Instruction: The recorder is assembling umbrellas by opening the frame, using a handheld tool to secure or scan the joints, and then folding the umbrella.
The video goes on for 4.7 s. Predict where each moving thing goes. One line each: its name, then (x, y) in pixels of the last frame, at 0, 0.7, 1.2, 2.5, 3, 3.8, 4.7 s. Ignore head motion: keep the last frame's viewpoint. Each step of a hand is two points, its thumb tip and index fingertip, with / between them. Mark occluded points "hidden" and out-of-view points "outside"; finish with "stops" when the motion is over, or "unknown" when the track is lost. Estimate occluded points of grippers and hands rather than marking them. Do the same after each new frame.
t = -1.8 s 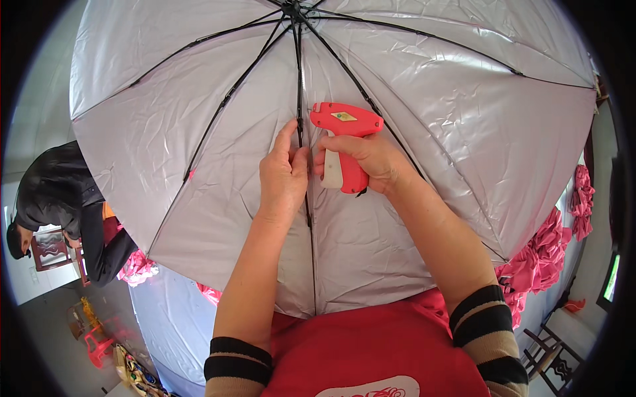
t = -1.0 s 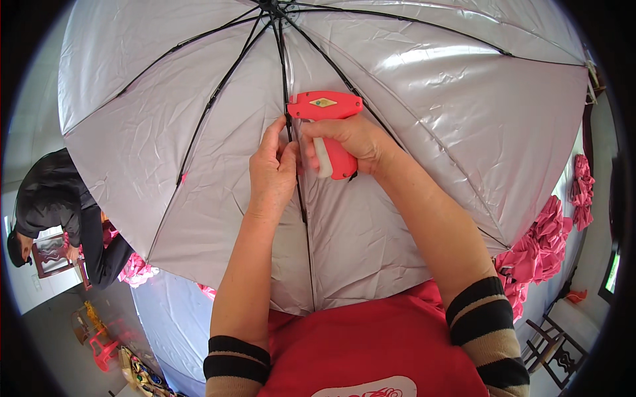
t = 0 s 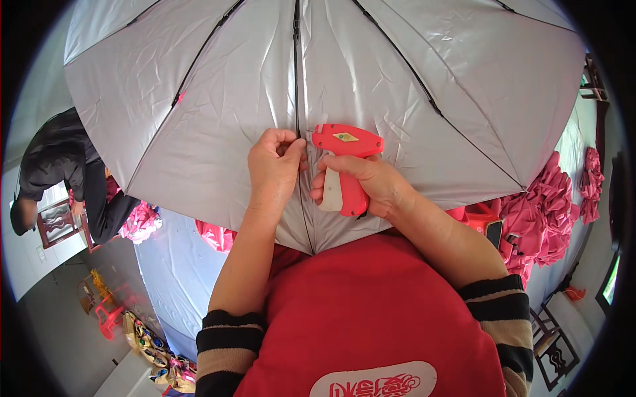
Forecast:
open silver umbrella: (313, 94) (312, 102) (334, 77) (305, 48) stops
red and white tagging gun: (346, 162) (338, 161) (337, 158) (344, 47) (346, 42) (345, 43) (340, 39)
left hand: (302, 140)/(297, 140) (297, 143)/(295, 141) (286, 140)/(281, 134) (306, 86)/(289, 43) (308, 85)/(290, 42) stops
right hand: (328, 157)/(322, 163) (321, 160)/(314, 165) (320, 150)/(317, 161) (327, 44)/(323, 53) (328, 37)/(323, 45) (327, 44)/(323, 50) (319, 42)/(319, 52)

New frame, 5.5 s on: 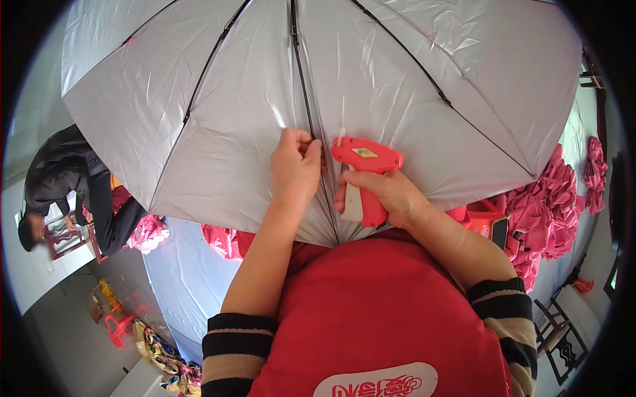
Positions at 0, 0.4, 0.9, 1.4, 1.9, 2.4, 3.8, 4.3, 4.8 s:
open silver umbrella: (313, 94) (314, 99) (312, 100) (318, 90) (313, 75) (307, 56) (306, 61) (313, 88) (313, 95)
red and white tagging gun: (366, 176) (359, 165) (355, 162) (351, 161) (377, 131) (342, 48) (339, 48) (365, 160) (358, 162)
left hand: (314, 141)/(308, 141) (313, 145)/(311, 143) (311, 144)/(310, 144) (301, 143)/(302, 140) (298, 110)/(288, 106) (304, 71)/(294, 51) (308, 78)/(298, 55) (316, 135)/(304, 131) (309, 146)/(310, 144)
right hand: (347, 173)/(342, 176) (342, 163)/(338, 168) (340, 164)/(335, 169) (333, 156)/(331, 161) (360, 129)/(355, 135) (323, 45)/(319, 53) (317, 50)/(317, 55) (349, 150)/(343, 161) (339, 158)/(336, 164)

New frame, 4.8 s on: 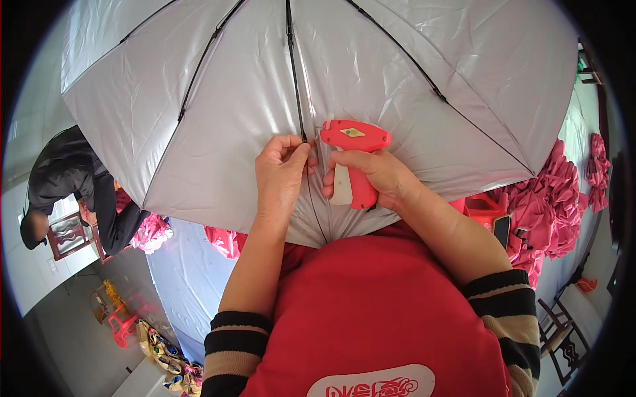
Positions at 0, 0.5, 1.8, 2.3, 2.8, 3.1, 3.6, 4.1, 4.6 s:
open silver umbrella: (310, 94) (311, 99) (312, 89) (314, 58) (310, 57) (311, 60) (310, 61) (308, 61) (312, 88)
red and white tagging gun: (354, 159) (351, 159) (401, 119) (366, 113) (342, 55) (343, 60) (342, 57) (337, 53) (371, 107)
left hand: (306, 145)/(307, 143) (305, 144)/(304, 142) (226, 135)/(212, 122) (304, 83)/(287, 59) (302, 69)/(298, 48) (303, 69)/(297, 48) (303, 69)/(296, 49) (303, 71)/(298, 48) (306, 121)/(298, 119)
right hand: (335, 155)/(332, 161) (333, 159)/(327, 162) (373, 119)/(368, 133) (352, 103)/(345, 116) (322, 49)/(320, 57) (323, 56)/(322, 63) (324, 53)/(321, 64) (319, 49)/(316, 62) (351, 95)/(341, 113)

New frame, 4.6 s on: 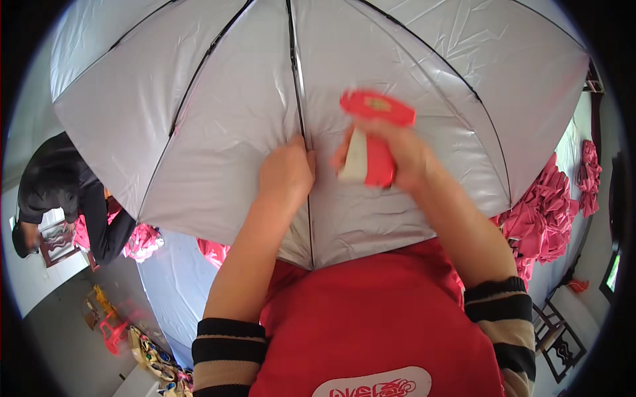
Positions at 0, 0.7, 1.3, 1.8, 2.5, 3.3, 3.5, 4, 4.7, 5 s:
open silver umbrella: (310, 104) (309, 117) (309, 126) (311, 126) (310, 127) (331, 92) (323, 84) (314, 77) stops
red and white tagging gun: (374, 131) (342, 190) (346, 193) (342, 191) (337, 193) (390, 146) (397, 149) (348, 79) (351, 79) (346, 75)
left hand: (303, 139)/(295, 137) (297, 169)/(295, 168) (297, 169)/(295, 168) (299, 170)/(297, 169) (296, 170)/(296, 170) (309, 102)/(283, 69) (310, 96)/(294, 66) (308, 99)/(300, 66) stops
right hand: (354, 118)/(342, 136) (324, 183)/(319, 192) (326, 189)/(322, 194) (325, 188)/(319, 197) (319, 189)/(313, 199) (380, 135)/(369, 144) (379, 138)/(371, 143) (326, 75)/(324, 80) (334, 74)/(326, 85) (326, 70)/(321, 83)

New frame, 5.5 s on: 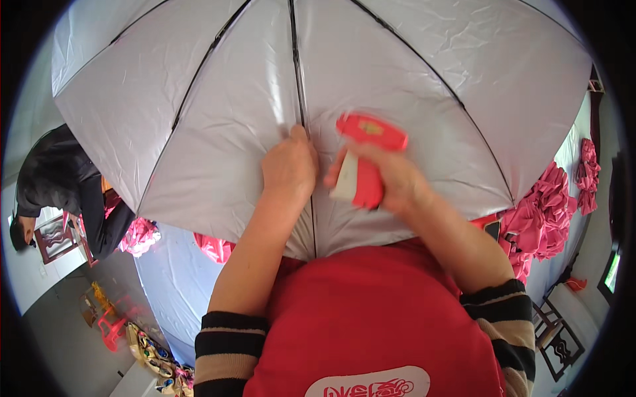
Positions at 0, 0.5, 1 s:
open silver umbrella: (313, 99) (310, 105) (309, 112)
red and white tagging gun: (366, 154) (349, 176) (343, 182)
left hand: (308, 145)/(297, 139) (303, 158)/(297, 156) (298, 159)/(295, 156)
right hand: (352, 136)/(340, 149) (334, 168)/(326, 176) (328, 178)/(321, 186)

